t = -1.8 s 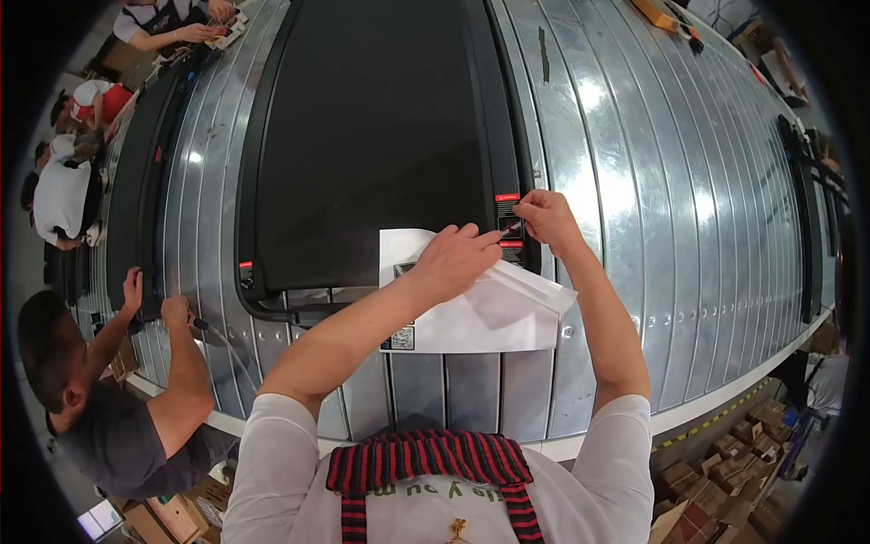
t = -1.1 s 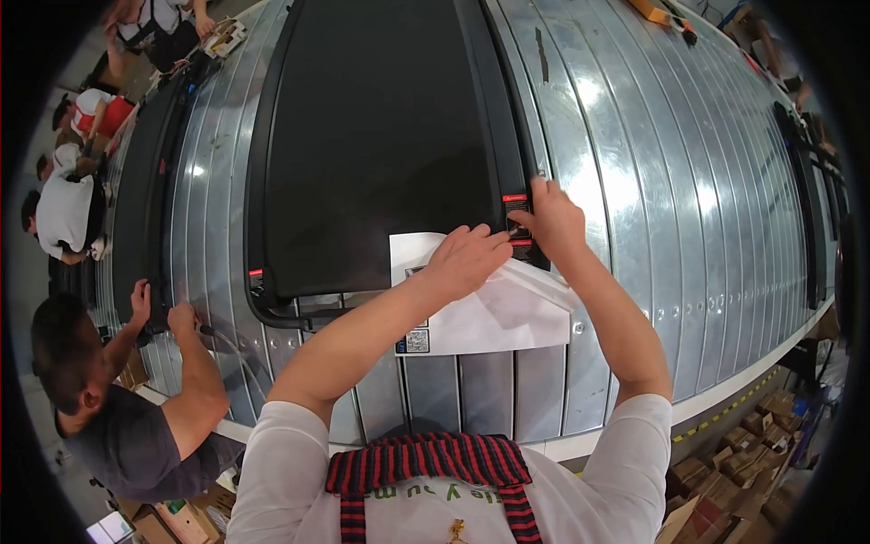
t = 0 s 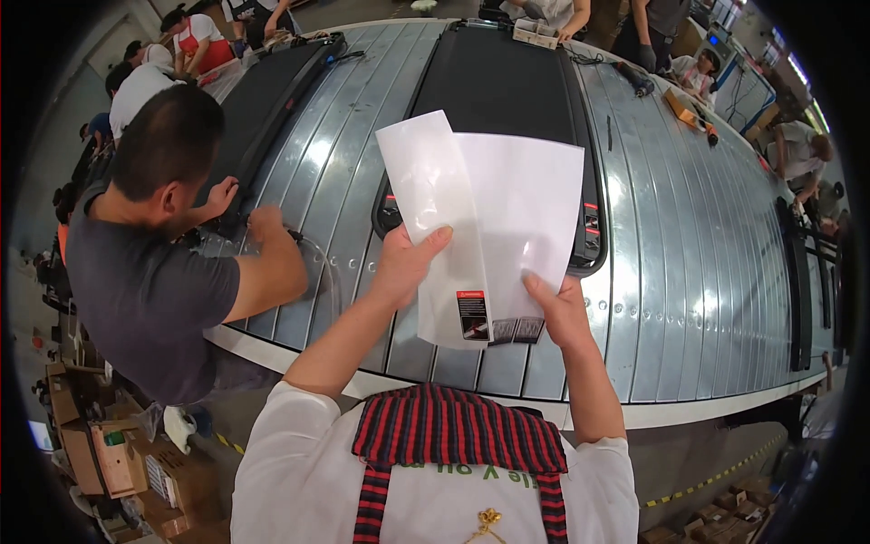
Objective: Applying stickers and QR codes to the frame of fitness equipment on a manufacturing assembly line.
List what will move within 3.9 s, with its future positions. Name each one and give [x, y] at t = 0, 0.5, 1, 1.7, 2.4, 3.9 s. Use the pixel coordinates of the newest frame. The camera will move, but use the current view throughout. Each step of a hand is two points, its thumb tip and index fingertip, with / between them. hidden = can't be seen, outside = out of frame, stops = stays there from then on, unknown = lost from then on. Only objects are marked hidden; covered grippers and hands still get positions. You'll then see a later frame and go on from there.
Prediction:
white sticker backing sheets: [483, 231] [361, 213] [318, 212] [295, 231] [335, 228] [356, 293]
QR code sticker: [529, 329] [445, 299] [394, 302] [333, 304] [318, 254] [415, 192]
red and black warning sticker: [472, 314] [413, 342] [384, 373] [340, 370] [351, 318] hidden
QR code sticker: [503, 330] [426, 303] hidden hidden hidden hidden
left hand: [446, 232]/[448, 221] [357, 283]/[369, 252] [325, 290]/[352, 260] [298, 291]/[327, 266] [335, 261]/[346, 260] [341, 263]/[345, 266]
right hand: [528, 282]/[523, 268] [452, 279]/[466, 258] [375, 313]/[382, 295] [351, 294]/[350, 287] [344, 259]/[343, 249] [430, 195]/[431, 199]

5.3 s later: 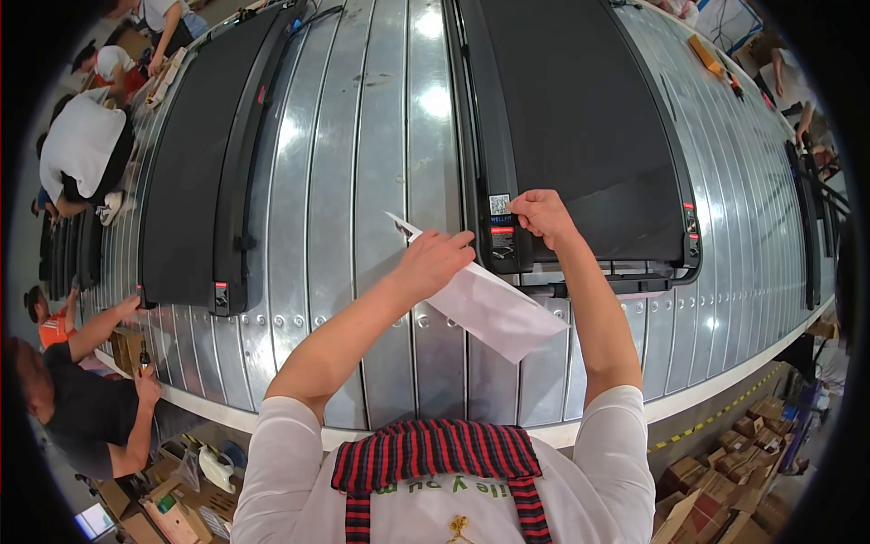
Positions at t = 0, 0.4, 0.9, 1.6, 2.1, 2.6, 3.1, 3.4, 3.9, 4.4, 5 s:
white sticker backing sheets: [483, 299] [491, 304] [459, 315] [393, 398] [317, 422] [369, 428] [259, 344] [242, 349] [238, 363] [215, 361] [231, 372]
red and black warning sticker: hidden hidden hidden hidden hidden hidden [315, 433] [315, 438] [302, 449] [275, 428] [250, 420]
QR code sticker: hidden hidden hidden hidden hidden hidden [346, 408] [337, 410] [311, 399] [302, 405] hidden
left hand: [451, 262]/[458, 260] [466, 251]/[473, 251] [437, 292]/[437, 290] [374, 395]/[381, 380] [365, 438]/[366, 426] [360, 431]/[360, 422] [253, 388]/[260, 361] [246, 397]/[255, 372] [245, 405]/[252, 386] [238, 403]/[252, 384] [218, 412]/[238, 393]
right hand: [510, 205]/[514, 211] [509, 208]/[511, 214] [499, 232]/[497, 225] [377, 380]/[381, 373] [342, 420]/[357, 415] [328, 427]/[343, 423] [367, 422]/[369, 393] [326, 405]/[323, 392] [287, 422]/[282, 407] [269, 427]/[264, 423] [249, 417]/[250, 407]

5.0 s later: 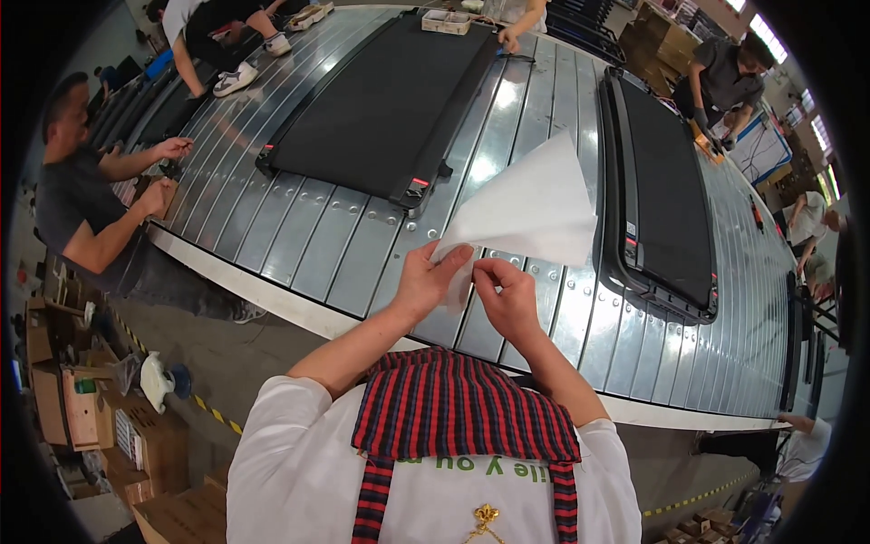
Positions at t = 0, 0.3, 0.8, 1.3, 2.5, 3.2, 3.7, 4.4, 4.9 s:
white sticker backing sheets: [517, 218] [497, 204] [485, 203] [451, 201] [427, 239] [360, 273] [398, 224] [396, 227] [394, 230]
red and black warning sticker: [474, 277] [468, 278] [465, 275] [470, 260] [406, 247] [428, 200] [429, 175] [431, 176] [427, 167]
left hand: [468, 247]/[467, 251] [458, 248]/[458, 250] [450, 250]/[453, 251] [433, 244]/[434, 244] [385, 260]/[389, 257] [344, 241]/[350, 243] [385, 200]/[388, 201] [392, 197]/[394, 199] [396, 198]/[396, 201]
right hand: [475, 275]/[477, 268] [471, 271]/[468, 270] [467, 267]/[464, 272] [462, 252]/[465, 244] [426, 271]/[425, 266] [448, 211]/[448, 213] [444, 182]/[444, 185] stops

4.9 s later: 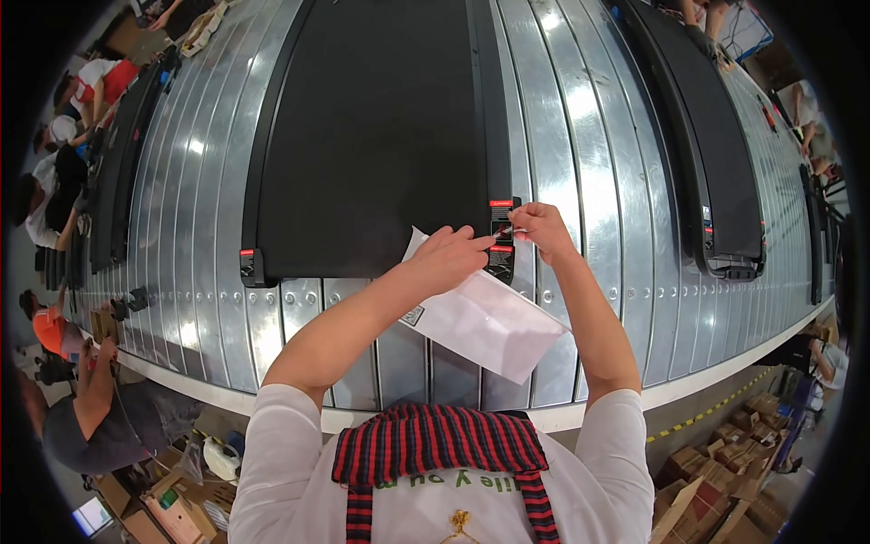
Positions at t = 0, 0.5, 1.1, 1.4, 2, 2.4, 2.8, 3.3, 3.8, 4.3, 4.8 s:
white sticker backing sheets: [483, 316] [482, 318] [374, 219] [322, 268] [159, 329] [142, 321] [134, 333] [135, 342] [141, 349] [144, 346] [146, 343]
QR code sticker: [412, 316] [412, 315] [422, 305] [400, 362] [232, 395] [196, 381] [187, 382] [193, 392] hidden hidden hidden
left hand: [465, 266]/[466, 270] [462, 268]/[465, 271] [339, 276]/[345, 258] [305, 334]/[310, 298] [186, 379]/[203, 348] [164, 369]/[182, 342] [157, 386]/[175, 358] [160, 391]/[174, 361] [160, 403]/[177, 370] [164, 396]/[178, 364] [161, 392]/[176, 363]
right hand: [511, 214]/[511, 217] [498, 225]/[525, 204] [476, 312]/[473, 278] [398, 331]/[394, 323] [208, 379]/[212, 369] [199, 387]/[191, 387] [193, 393]/[191, 379] [198, 406]/[195, 391] [199, 407]/[199, 396] [191, 401]/[193, 390] [189, 392]/[192, 385]

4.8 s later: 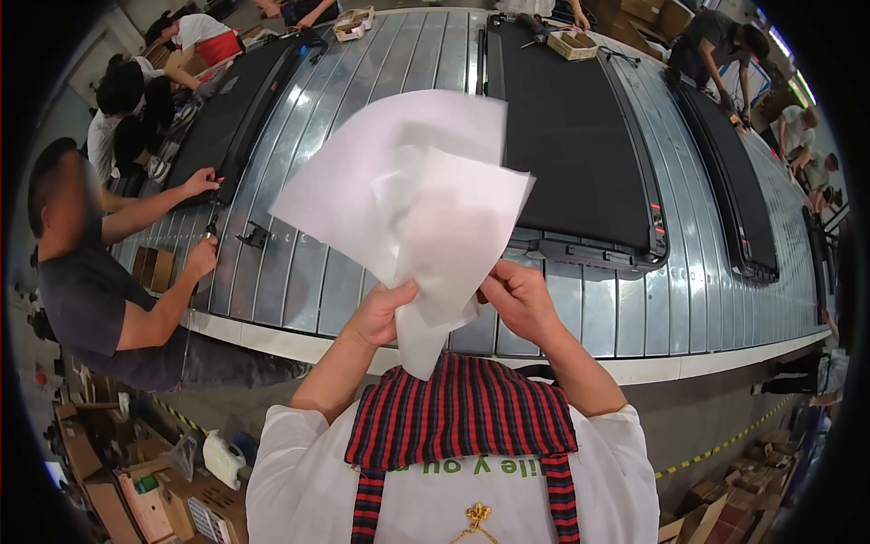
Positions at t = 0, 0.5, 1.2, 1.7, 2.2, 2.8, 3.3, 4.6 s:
white sticker backing sheets: [415, 215] [396, 211] [376, 224] [362, 220] [384, 215] [345, 212] [324, 203] [475, 226]
QR code sticker: hidden [462, 290] [441, 299] [429, 281] [438, 280] [401, 273] [385, 264] [465, 290]
left hand: [413, 281]/[434, 257] [395, 273]/[420, 256] [377, 281]/[401, 265] [368, 273]/[387, 255] [361, 267]/[369, 257] [358, 279]/[369, 266] [351, 279]/[368, 266] [476, 273]/[466, 261]
right hand: [480, 279]/[473, 277] [464, 283]/[459, 278] [438, 287]/[430, 290] [441, 272]/[437, 272] [434, 258]/[424, 259] [407, 249]/[413, 247] [376, 291]/[383, 280] [478, 304]/[479, 297]

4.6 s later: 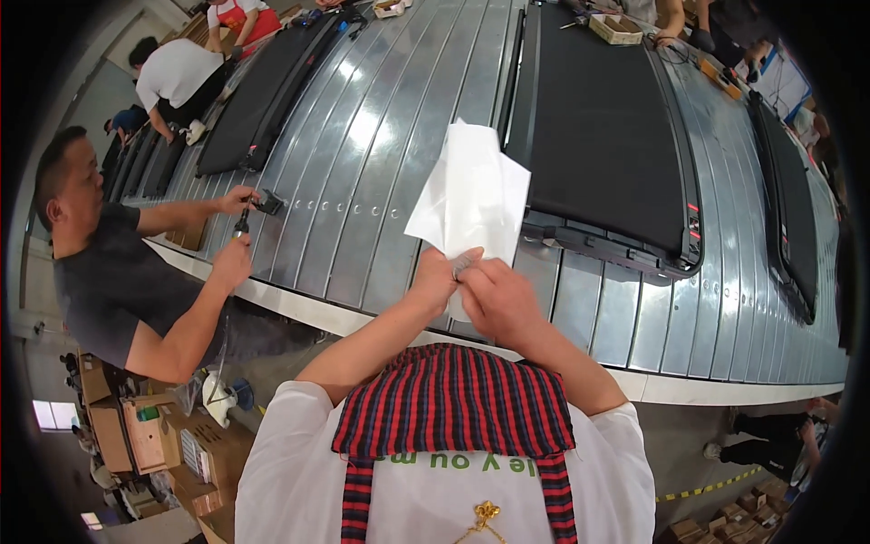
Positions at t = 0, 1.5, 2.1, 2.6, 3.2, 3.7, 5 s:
white sticker backing sheets: [470, 201] [486, 265] [485, 274] [450, 270] [441, 272] stops
QR code sticker: [459, 269] [526, 180] stops
left hand: [476, 253]/[469, 239] [451, 245]/[451, 242] [464, 257]/[464, 247] [416, 254]/[412, 235] [466, 217]/[478, 194] [477, 214]/[491, 202] [499, 207]/[515, 197]
right hand: [467, 286]/[467, 278] [535, 182]/[537, 186] [532, 179]/[533, 182] [533, 180]/[533, 184] [531, 176]/[533, 180] [534, 180]/[534, 184] [535, 183]/[535, 187]

